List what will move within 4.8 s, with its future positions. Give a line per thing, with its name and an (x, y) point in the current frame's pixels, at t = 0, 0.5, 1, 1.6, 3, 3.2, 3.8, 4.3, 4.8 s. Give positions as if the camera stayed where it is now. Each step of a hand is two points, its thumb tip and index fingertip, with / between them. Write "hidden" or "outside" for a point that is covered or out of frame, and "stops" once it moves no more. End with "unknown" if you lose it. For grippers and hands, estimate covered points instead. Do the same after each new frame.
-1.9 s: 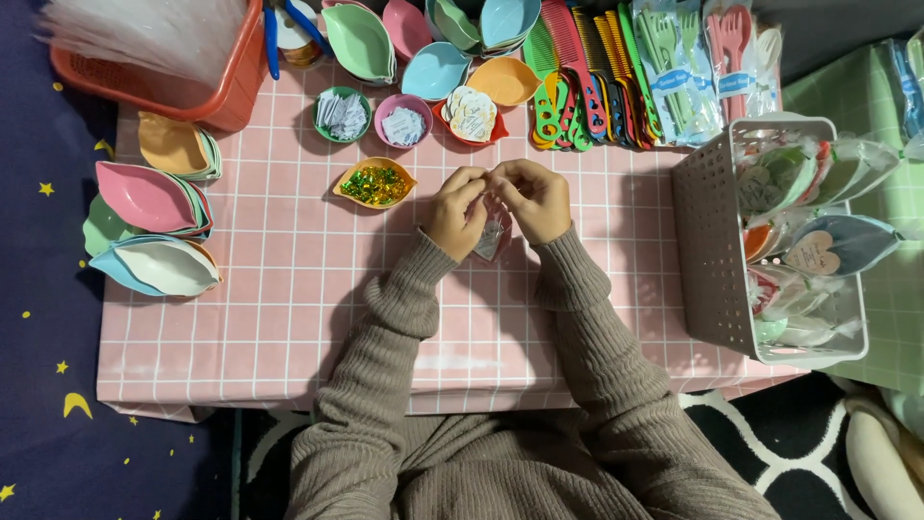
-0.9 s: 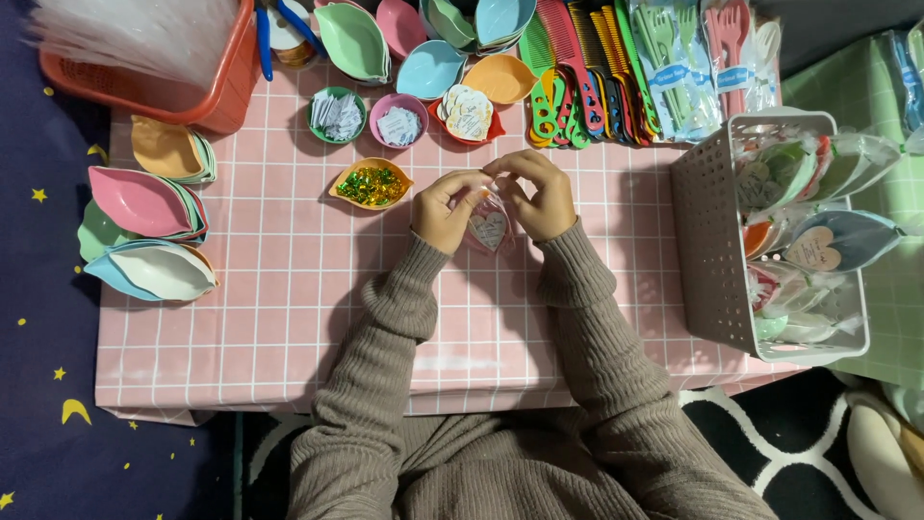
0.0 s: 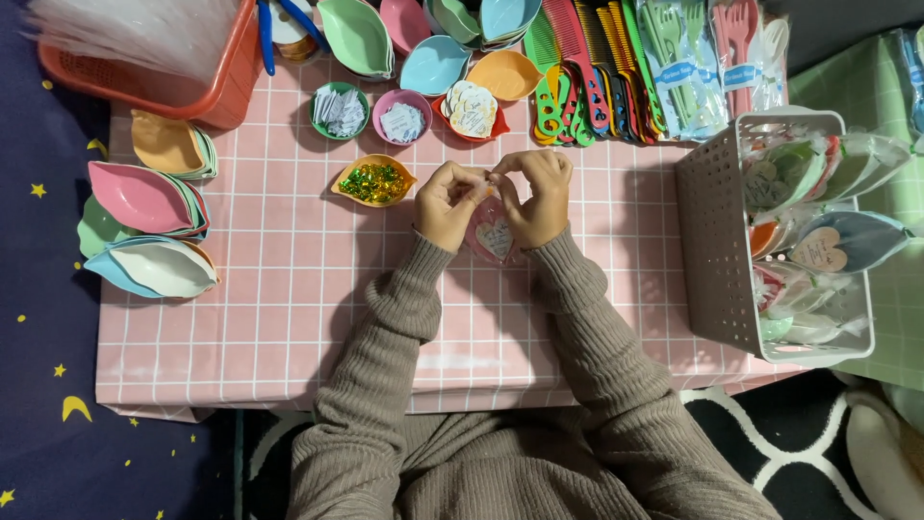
pink leaf dish in clear wrap with heart tag: (492, 233) (482, 233) (477, 229) (481, 235) (477, 234) (477, 235) (473, 264) (479, 243) (484, 238)
left hand: (485, 182)/(477, 183) (483, 178)/(475, 173) (478, 174)/(469, 167) (482, 180)/(475, 173) (482, 179)/(468, 171) (487, 182)/(471, 176) (495, 219)/(478, 184) (475, 181)/(468, 167) (477, 182)/(479, 179)
right hand: (493, 172)/(496, 175) (487, 178)/(490, 180) (499, 167)/(502, 167) (487, 178)/(487, 188) (490, 181)/(491, 167) (482, 193)/(494, 163) (489, 224)/(476, 209) (487, 198)/(490, 188) (489, 194)/(497, 186)

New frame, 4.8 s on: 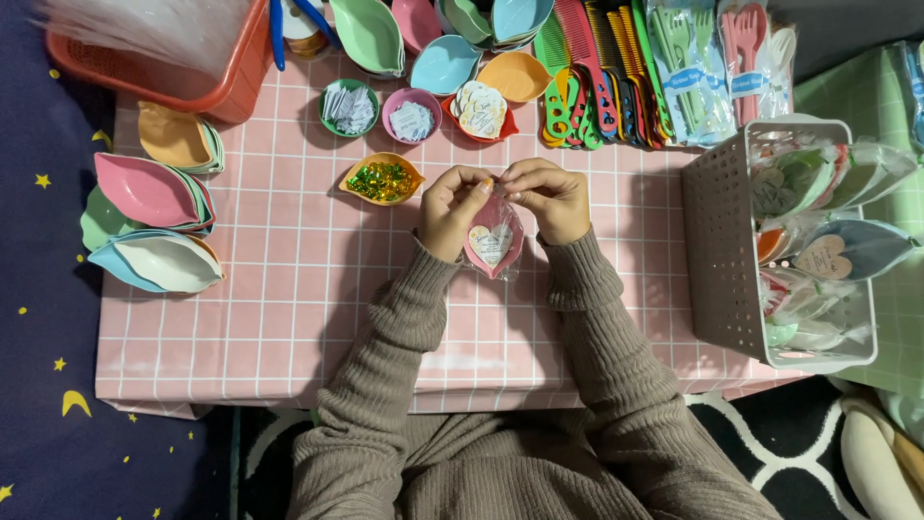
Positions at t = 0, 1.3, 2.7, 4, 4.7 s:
left hand: (488, 182)/(490, 179) (491, 190)/(490, 185) (494, 184)/(496, 186) (506, 192)/(505, 194) (501, 190)/(501, 194)
right hand: (499, 194)/(506, 187) (499, 192)/(504, 186) (495, 189)/(500, 185) (507, 176)/(506, 173) (501, 194)/(495, 175)

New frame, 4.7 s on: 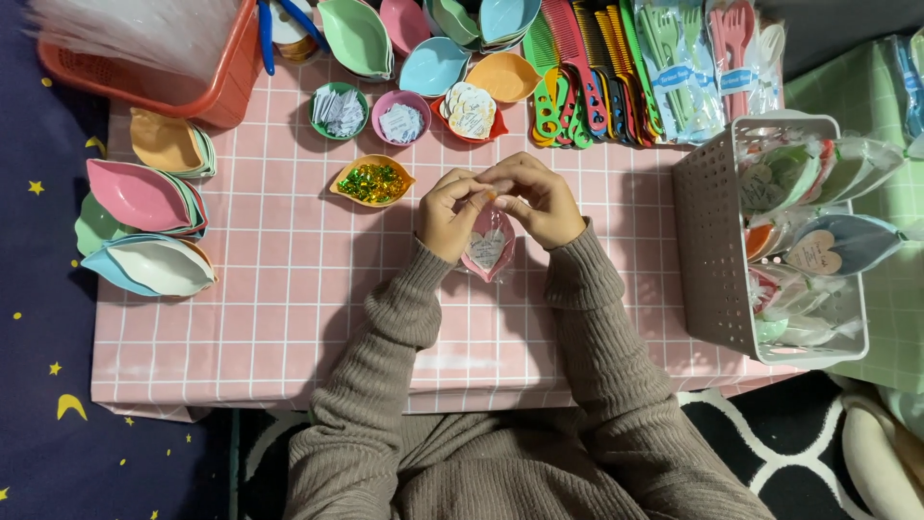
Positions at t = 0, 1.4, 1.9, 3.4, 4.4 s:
pink leaf dish in clear wrap with heart tag: (488, 246) (498, 228) (497, 229) (495, 231) (489, 230)
right hand: (488, 194)/(482, 176) (499, 184)/(507, 181) (495, 186)/(503, 183) (495, 182)/(498, 185) (495, 189)/(488, 199)

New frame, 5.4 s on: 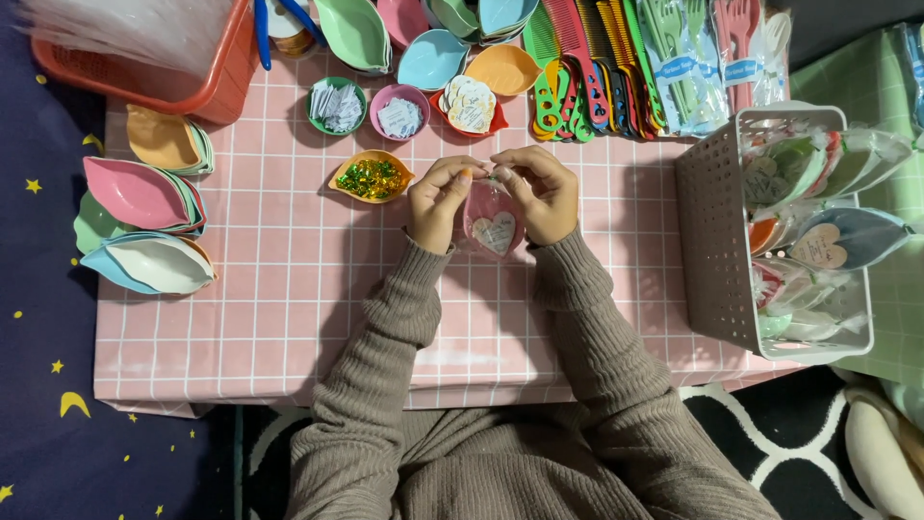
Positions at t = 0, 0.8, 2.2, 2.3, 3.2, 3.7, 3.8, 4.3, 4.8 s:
left hand: (472, 171)/(482, 174) (495, 198)/(500, 193) (482, 174)/(481, 172) (484, 174)/(481, 173) (492, 177)/(480, 162) (484, 174)/(482, 161) (480, 172)/(476, 161) (474, 168)/(476, 162) (475, 167)/(471, 167)
right hand: (496, 167)/(494, 155) (497, 177)/(497, 175) (499, 169)/(513, 121) (490, 177)/(506, 127) (492, 170)/(506, 134) (492, 179)/(493, 150) (487, 190)/(482, 175) (480, 182)/(480, 173) (477, 185)/(477, 181)

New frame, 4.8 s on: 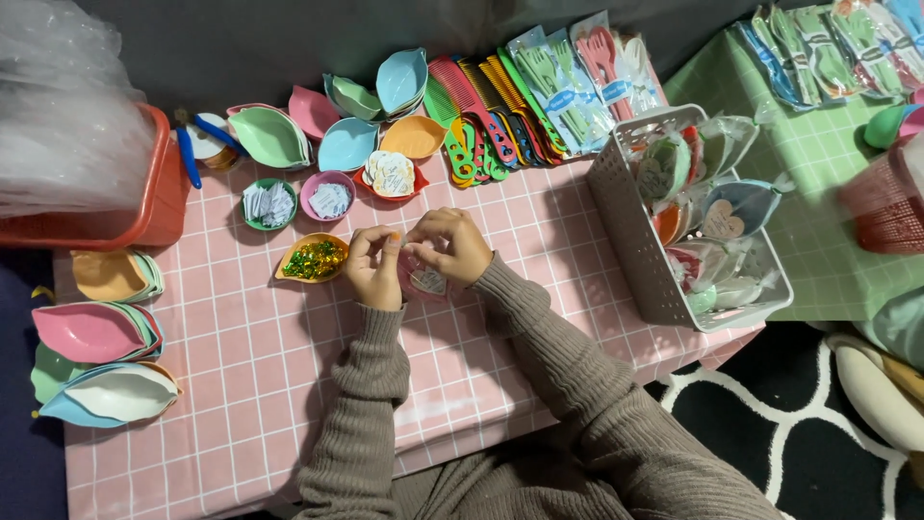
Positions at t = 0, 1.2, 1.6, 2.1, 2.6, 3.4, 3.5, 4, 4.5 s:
pink leaf dish in clear wrap with heart tag: (426, 273) (452, 232) (698, 251) (731, 218) (723, 219) (711, 228) stops
left hand: (400, 232)/(397, 232) (437, 255)/(410, 206) (463, 280)/(434, 213) (463, 281)/(451, 236) (464, 281)/(453, 239) (463, 279)/(454, 238) (463, 276)/(453, 237) (410, 240)/(411, 223) (402, 240)/(401, 215)
right hand: (405, 247)/(405, 243) (459, 215)/(466, 201) (740, 243)/(754, 261) (765, 200)/(787, 216) (770, 209)/(780, 213) (771, 210)/(795, 217) (778, 212)/(797, 223) (479, 221)/(489, 199) (435, 239)/(439, 195)

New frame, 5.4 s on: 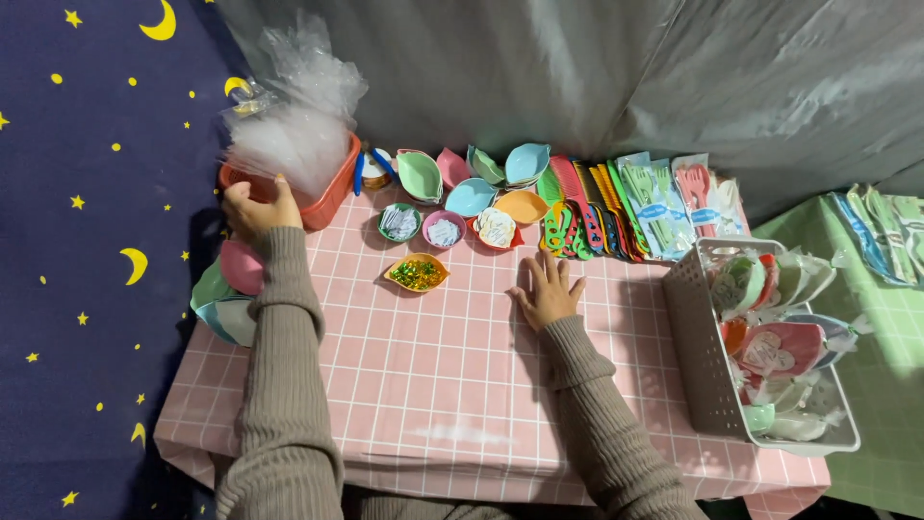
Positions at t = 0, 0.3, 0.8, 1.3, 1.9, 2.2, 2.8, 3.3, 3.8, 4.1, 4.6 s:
empty clear plastic bag: hidden hidden hidden (248, 145) (206, 149) (279, 167) (513, 299) (515, 308) (513, 323) stops
left hand: (278, 179)/(248, 185) (287, 187)/(284, 203) (323, 179)/(302, 206) (275, 159)/(262, 170) (241, 140)/(228, 151) (294, 166)/(262, 155) (504, 285)/(504, 268) (488, 274)/(479, 263) (500, 290)/(497, 277) (502, 289)/(503, 280) (504, 291)/(491, 292)
right hand: (510, 289)/(526, 259) (511, 289)/(527, 260) (512, 288)/(525, 261) (511, 289)/(524, 261) (512, 290)/(523, 262) (511, 288)/(521, 260) (572, 256)/(544, 250) (525, 280)/(530, 257) (515, 282)/(517, 266) (513, 284)/(510, 268) (511, 295)/(515, 305)

